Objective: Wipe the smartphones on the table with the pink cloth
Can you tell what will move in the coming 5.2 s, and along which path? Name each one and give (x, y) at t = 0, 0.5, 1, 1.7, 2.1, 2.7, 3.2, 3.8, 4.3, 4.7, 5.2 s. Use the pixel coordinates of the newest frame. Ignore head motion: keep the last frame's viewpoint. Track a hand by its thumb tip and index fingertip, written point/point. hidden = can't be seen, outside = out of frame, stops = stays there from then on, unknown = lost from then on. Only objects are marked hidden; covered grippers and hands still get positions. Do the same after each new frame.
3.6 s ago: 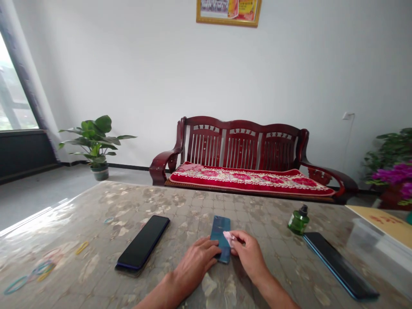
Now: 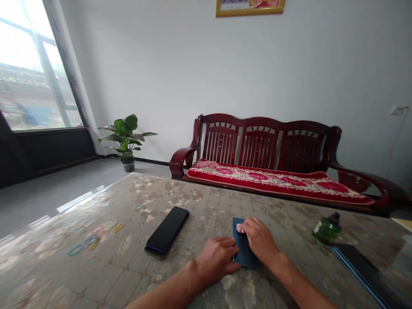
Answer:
teal-backed smartphone: (243, 243) (244, 244) (243, 242) (243, 242) (243, 242) (243, 242) (243, 242) (242, 244) (236, 243) (232, 242) (231, 239)
small pink cloth: (240, 227) (240, 234) (240, 242) (241, 241) (241, 243) (241, 232) (247, 238) (256, 229) (257, 229) (258, 228) (252, 229)
right hand: (245, 229)/(239, 233) (245, 235)/(240, 240) (244, 244)/(239, 246) (247, 243)/(240, 247) (247, 242)/(241, 249) (247, 234)/(240, 239) (251, 239)/(244, 242) (256, 229)/(252, 228) (257, 230)/(253, 227) (260, 229)/(255, 225) (252, 230)/(248, 234)

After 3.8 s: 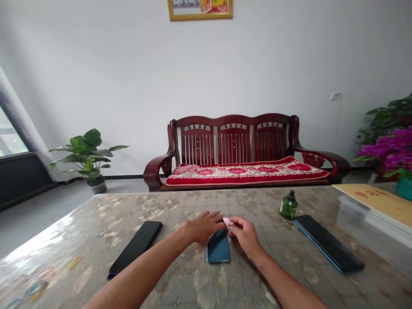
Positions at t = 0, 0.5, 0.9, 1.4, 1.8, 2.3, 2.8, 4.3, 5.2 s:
teal-backed smartphone: (218, 241) (212, 242) (207, 242) (205, 240) (204, 238) (203, 237) (210, 248) (219, 252) (219, 252)
small pink cloth: (228, 223) (228, 223) (229, 222) (224, 225) (223, 218) (223, 220) (219, 221) (212, 225) (213, 242)
left hand: (206, 245)/(228, 228) (196, 253)/(210, 229) (200, 248)/(199, 236) (197, 243)/(196, 242) (196, 242)/(196, 241) (196, 240)/(196, 239) (203, 261)/(207, 233) (215, 282)/(220, 267) (218, 281)/(219, 270)
right hand: (227, 224)/(225, 223) (228, 224)/(226, 222) (229, 222)/(227, 219) (222, 225)/(221, 231) (222, 220)/(219, 221) (221, 220)/(218, 221) (218, 220)/(216, 220) (217, 226)/(212, 233) (217, 241)/(213, 247)

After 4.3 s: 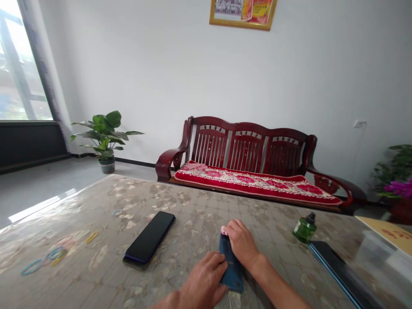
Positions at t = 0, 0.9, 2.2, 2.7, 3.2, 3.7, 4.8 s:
teal-backed smartphone: (230, 259) (230, 259) (229, 255) (230, 253) (228, 253) stops
small pink cloth: (224, 230) (225, 247) (230, 243) (228, 240) (222, 228) (226, 226) (229, 254)
left hand: (225, 290)/(231, 275) (228, 290)/(229, 278) (224, 284)/(226, 266) (221, 280)/(225, 266) (220, 279)/(224, 268) (221, 278)/(225, 267) (211, 250)/(223, 247)
right hand: (229, 232)/(223, 237) (229, 247)/(224, 253) (236, 242)/(230, 246) (232, 239)/(227, 246) (226, 230)/(221, 234) (230, 227)/(225, 233) (238, 257)/(230, 261)

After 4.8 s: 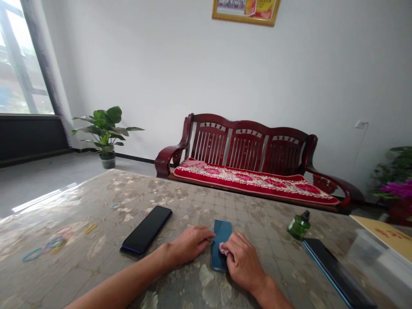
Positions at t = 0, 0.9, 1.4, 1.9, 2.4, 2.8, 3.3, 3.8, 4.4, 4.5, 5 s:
teal-backed smartphone: (221, 245) (223, 244) (214, 238) (219, 245) stops
small pink cloth: (223, 248) (234, 233) (234, 231) (223, 238) (222, 226) (219, 221) (216, 220) (222, 222) (223, 223) (222, 227) (223, 231)
left hand: (205, 243)/(217, 241) (203, 246)/(214, 225) (208, 262)/(205, 235) (210, 269)/(218, 254) (214, 271)/(221, 259) (210, 269)/(218, 262) (212, 269)/(216, 263) (210, 270)/(219, 257) (208, 268)/(218, 259) stops
right hand: (231, 251)/(224, 254) (238, 236)/(230, 234) (237, 232)/(231, 231) (229, 238)/(221, 241) (227, 227)/(221, 232) (223, 222)/(219, 227) (220, 222)/(215, 228) (226, 223)/(221, 228) (227, 224)/(221, 228) (226, 228)/(221, 233) (228, 231)/(222, 237)

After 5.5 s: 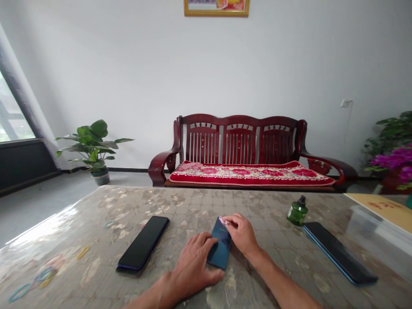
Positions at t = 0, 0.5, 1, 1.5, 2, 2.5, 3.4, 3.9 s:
teal-backed smartphone: (220, 244) (219, 242) (215, 233) (213, 230) (215, 227) (214, 228) (214, 228) (217, 225)
small pink cloth: (224, 221) (223, 220) (225, 210) (225, 208) (230, 207) (208, 220) (232, 210) (233, 208)
left hand: (217, 274)/(220, 244) (222, 269)/(223, 242) (204, 243)/(214, 232) (200, 235)/(210, 226) (200, 228)/(206, 225) (201, 226)/(206, 226) (201, 224)/(204, 225) (215, 218)/(212, 224)
right hand: (226, 221)/(220, 222) (224, 219)/(221, 220) (225, 210)/(223, 211) (224, 206)/(222, 209) (233, 208)/(227, 208) (211, 223)/(208, 226) (235, 211)/(229, 214) (237, 210)/(230, 211)

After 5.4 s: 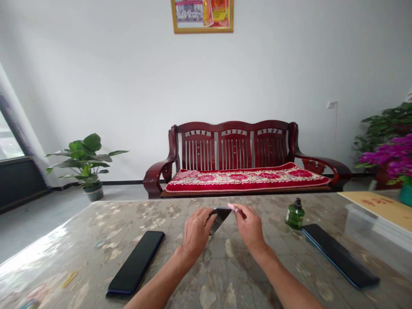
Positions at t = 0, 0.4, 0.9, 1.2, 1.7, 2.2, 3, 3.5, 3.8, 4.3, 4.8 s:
teal-backed smartphone: (217, 220) (218, 222) (215, 228) (212, 239) (212, 245) (213, 246) (213, 244) (212, 239) (214, 244) (222, 251) (226, 253)
small pink cloth: (232, 207) (231, 209) (222, 217) (211, 233) (215, 232) (210, 234) (223, 225) (233, 221) (227, 222) stops
left hand: (213, 215)/(216, 214) (211, 217)/(212, 219) (208, 230)/(208, 231) (211, 239)/(211, 241) (205, 245)/(207, 243) (203, 242)/(204, 246) (202, 241)/(204, 245) (200, 241)/(203, 241) (202, 250)/(207, 238) (212, 273)/(220, 254) (218, 280)/(222, 262)
right hand: (235, 208)/(230, 205) (232, 211)/(228, 207) (222, 220)/(217, 217) (211, 232)/(208, 234) (219, 234)/(213, 234) (216, 237)/(210, 233) (227, 227)/(220, 226) (236, 221)/(231, 219) (229, 221)/(225, 220) stops

